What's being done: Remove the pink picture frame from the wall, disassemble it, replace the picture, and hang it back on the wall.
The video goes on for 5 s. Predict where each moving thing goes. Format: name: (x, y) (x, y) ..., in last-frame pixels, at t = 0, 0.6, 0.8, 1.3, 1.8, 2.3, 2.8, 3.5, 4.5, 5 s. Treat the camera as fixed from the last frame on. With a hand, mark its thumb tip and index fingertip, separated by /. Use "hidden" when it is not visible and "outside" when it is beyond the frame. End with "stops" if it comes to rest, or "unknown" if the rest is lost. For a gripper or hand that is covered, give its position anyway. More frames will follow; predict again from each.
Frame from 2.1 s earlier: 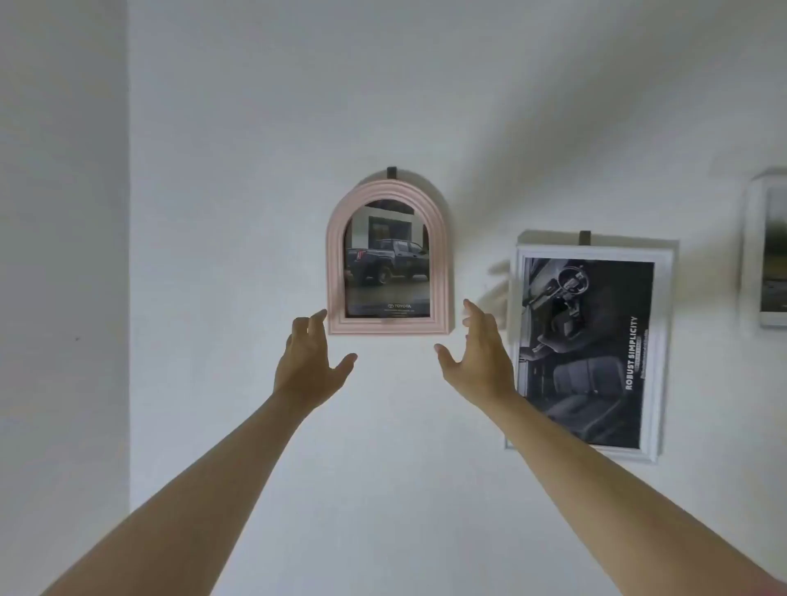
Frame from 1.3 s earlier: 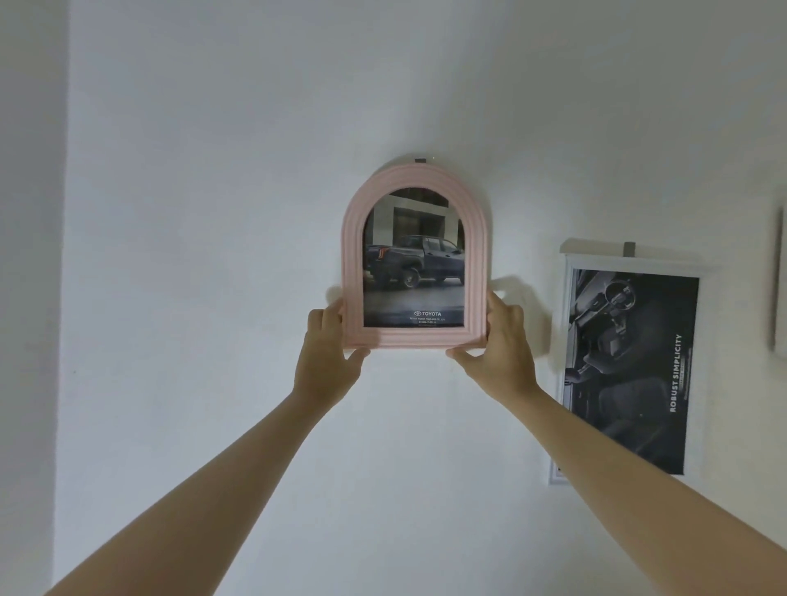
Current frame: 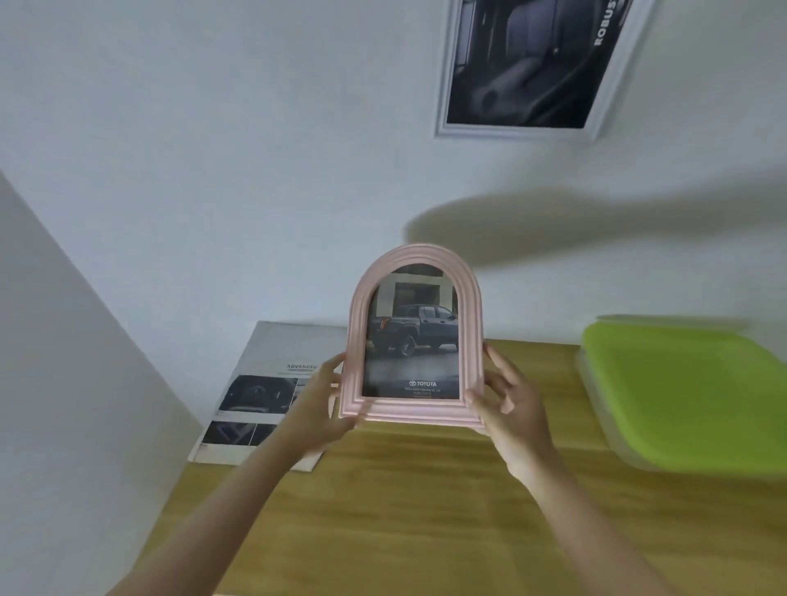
pink arched picture frame: (412, 335) (460, 381) (474, 393) (459, 430) (450, 471) (450, 474) (449, 475) (448, 473) (392, 440) (392, 440)
brown arched backing board: hidden hidden hidden (448, 427) (445, 468) (445, 472) (446, 475) (446, 474) (448, 465) (416, 448)
arched picture of dark pickup truck: (412, 333) (450, 376) hidden hidden hidden hidden hidden hidden hidden hidden
left hand: (366, 422)/(351, 354) (482, 360)/(484, 334) (476, 367)/(471, 339) (396, 419)/(402, 388) (434, 546)/(385, 465) (435, 560)/(386, 469) (437, 550)/(388, 467) (434, 549)/(388, 465) (429, 549)/(387, 467) (396, 528)/(355, 447)
right hand: (464, 394)/(484, 345) (475, 437)/(483, 386) (473, 445)/(473, 400) (495, 468)/(513, 427) (480, 505)/(506, 466) (477, 518)/(509, 478) (442, 419)/(453, 388) (432, 415)/(444, 388) (485, 493)/(513, 452) (445, 515)/(479, 468)

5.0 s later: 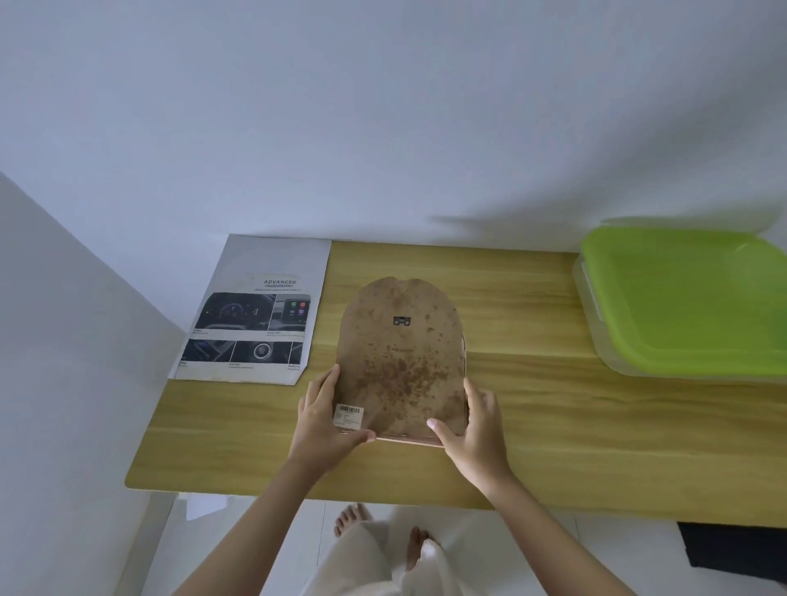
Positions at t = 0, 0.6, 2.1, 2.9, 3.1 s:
brown arched backing board: (401, 361) (421, 330) (524, 362) stops
arched picture of dark pickup truck: hidden (354, 345) (354, 345) (386, 361) (387, 361)
left hand: (380, 434)/(337, 362) (392, 402)/(356, 329) (426, 376)/(403, 351) (358, 397)/(332, 330) (359, 397)/(332, 330)
right hand: (428, 422)/(464, 378) (449, 391)/(490, 348) (477, 360)/(489, 330) (393, 329)/(408, 289) (393, 329)/(408, 286)

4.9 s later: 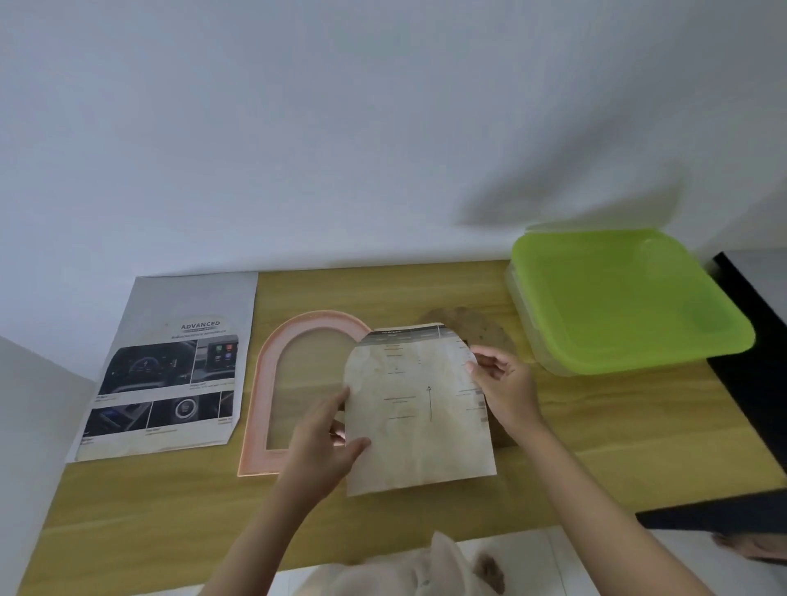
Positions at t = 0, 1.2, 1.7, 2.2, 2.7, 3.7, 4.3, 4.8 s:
arched picture of dark pickup truck: (416, 409) (584, 440) (590, 439) (603, 416) stops
arched car brochure picture with ADVANCED text: (164, 383) (164, 383) (164, 383) (164, 383) (164, 383) (166, 385) (249, 379) (275, 390)
blank white paper sheet: (176, 348) (176, 348) (176, 348) (176, 348) (176, 348) (176, 348) (231, 416) (242, 414)
printed specification sheet: hidden hidden hidden hidden hidden hidden (171, 376) (163, 287)
left hand: (367, 441)/(348, 385) (614, 486)/(565, 424) (607, 473)/(568, 425) (332, 436)/(306, 411) (121, 430)/(96, 411) (103, 431)/(93, 404) (187, 424)/(181, 396) (269, 469)/(206, 393)
right hand: (468, 367)/(470, 349) (644, 420)/(650, 396) (639, 415)/(647, 394) (405, 385)/(409, 366) (208, 347)/(224, 323) (197, 334)/(189, 309) (284, 325)/(283, 295) (309, 336)/(311, 311)

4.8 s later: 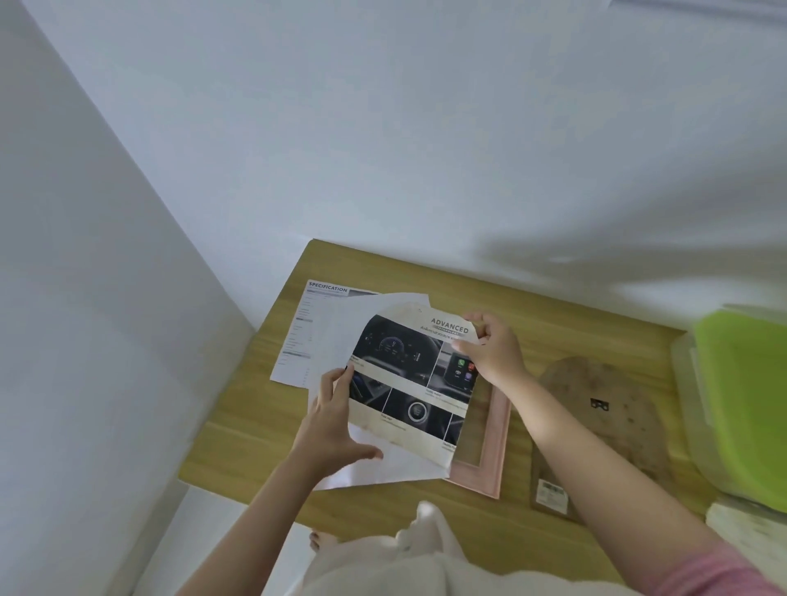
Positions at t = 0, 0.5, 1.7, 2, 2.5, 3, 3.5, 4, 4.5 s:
brown arched backing board: (600, 442) (600, 442) (600, 442) (600, 442) (600, 442) (600, 442) (600, 442) (599, 448) (578, 446)
arched car brochure picture with ADVANCED text: (412, 383) (359, 354) (421, 372) (442, 398) (443, 405) (445, 401) stops
blank white paper sheet: (371, 391) (321, 360) (318, 333) stops
left hand: (390, 455)/(352, 363) (329, 412)/(303, 330) (364, 391)/(361, 361) (386, 417)/(385, 385) (394, 427)/(391, 391) (400, 423)/(395, 389) (542, 470)/(523, 428) (572, 492)/(534, 438) (531, 491)/(515, 434)
right hand: (453, 343)/(462, 320) (405, 320)/(417, 297) (463, 329)/(474, 305) (481, 360)/(491, 332) (478, 373)/(492, 345) (491, 368)/(504, 345) (613, 460)/(627, 439) (639, 492)/(672, 464) (625, 495)/(660, 460)

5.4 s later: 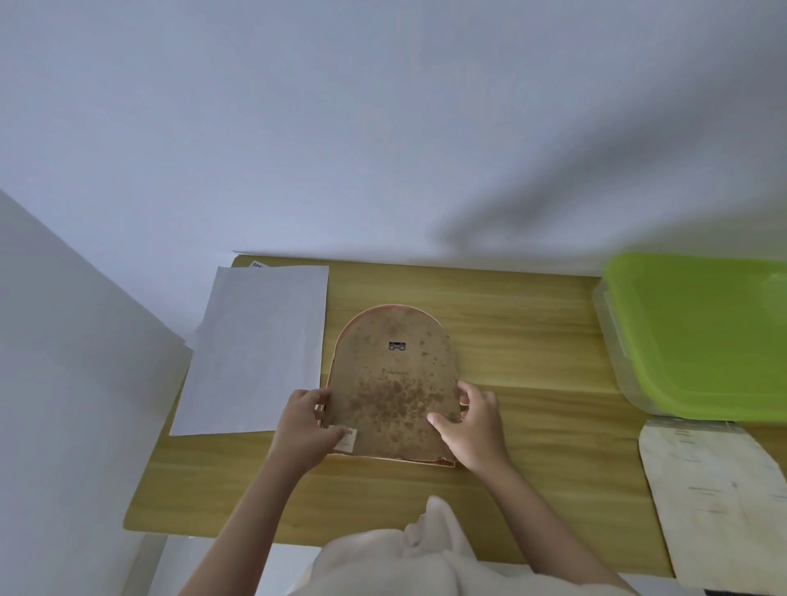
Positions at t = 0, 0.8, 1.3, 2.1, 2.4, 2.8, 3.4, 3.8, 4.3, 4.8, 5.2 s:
pink arched picture frame: (392, 387) (390, 386) (389, 383) (394, 385) (412, 376) (420, 318) (457, 272) (416, 268) (324, 199) outside outside
brown arched backing board: (392, 386) (390, 386) (389, 383) (394, 384) (412, 375) (424, 317) hidden hidden hidden hidden hidden
arched car brochure picture with ADVANCED text: hidden hidden hidden hidden hidden hidden (455, 261) (416, 257) (323, 192) outside outside
left hand: (346, 427)/(332, 390) (339, 418)/(330, 388) (346, 438)/(329, 388) (344, 433)/(334, 390) (351, 422)/(353, 376) (377, 365)/(385, 329) (443, 357)/(449, 305) (421, 348)/(406, 294) (236, 268)/(226, 218) outside outside
right hand: (430, 412)/(458, 378) (427, 422)/(451, 383) (432, 427)/(454, 382) (423, 433)/(454, 382) (451, 425)/(476, 375) (445, 342)/(460, 291) (442, 287)/(503, 214) (468, 284)/(511, 222) (425, 216)/(441, 147) outside unknown

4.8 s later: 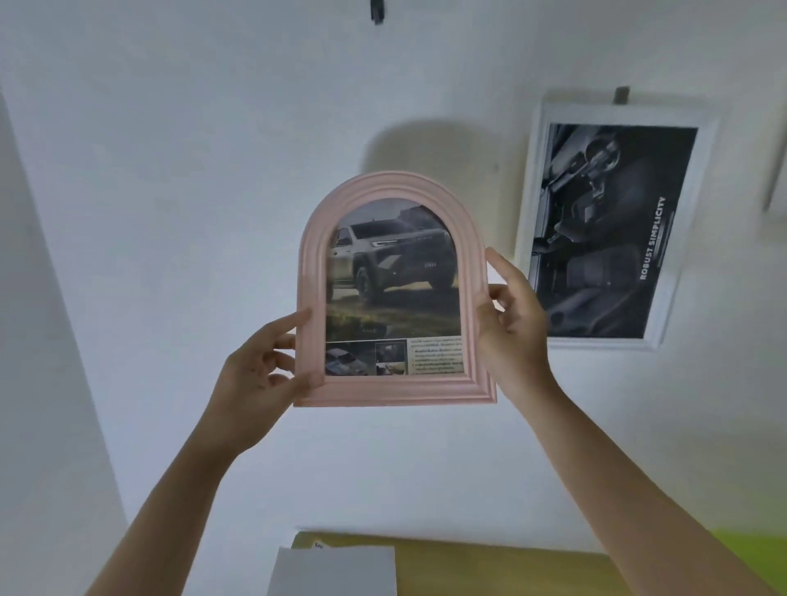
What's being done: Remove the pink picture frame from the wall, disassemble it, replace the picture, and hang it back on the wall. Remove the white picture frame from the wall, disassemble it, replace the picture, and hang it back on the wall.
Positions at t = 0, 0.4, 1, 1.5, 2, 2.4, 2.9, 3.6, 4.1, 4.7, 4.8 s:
pink arched picture frame: (393, 291) (369, 173) (377, 142) (375, 141) (378, 133) (378, 133) (378, 133) (378, 133) (378, 133) hidden hidden
arched car brochure picture with ADVANCED text: (393, 289) (368, 169) (375, 140) (372, 140) (377, 134) (377, 134) (377, 134) (377, 134) hidden hidden hidden
white rectangular frame with car interior picture: (609, 229) (609, 229) (609, 229) (609, 229) (609, 229) (609, 229) (596, 236) (614, 312) (598, 552) outside outside
left hand: (330, 379)/(313, 312) (307, 246)/(296, 180) (318, 209)/(311, 152) (311, 200)/(300, 156) (371, 244)/(354, 200) (517, 302)/(495, 257) (530, 318)/(505, 262) (525, 406)/(518, 334) outside/(497, 556) (652, 553)/(630, 497) (645, 545)/(632, 498)
right hand: (480, 294)/(485, 251) (447, 170)/(456, 129) (446, 146)/(456, 108) (435, 154)/(448, 117) (487, 201)/(518, 155) (638, 269)/(680, 224) (644, 311)/(681, 259) (704, 363)/(723, 313) (690, 587)/(688, 535) outside/(661, 595) outside

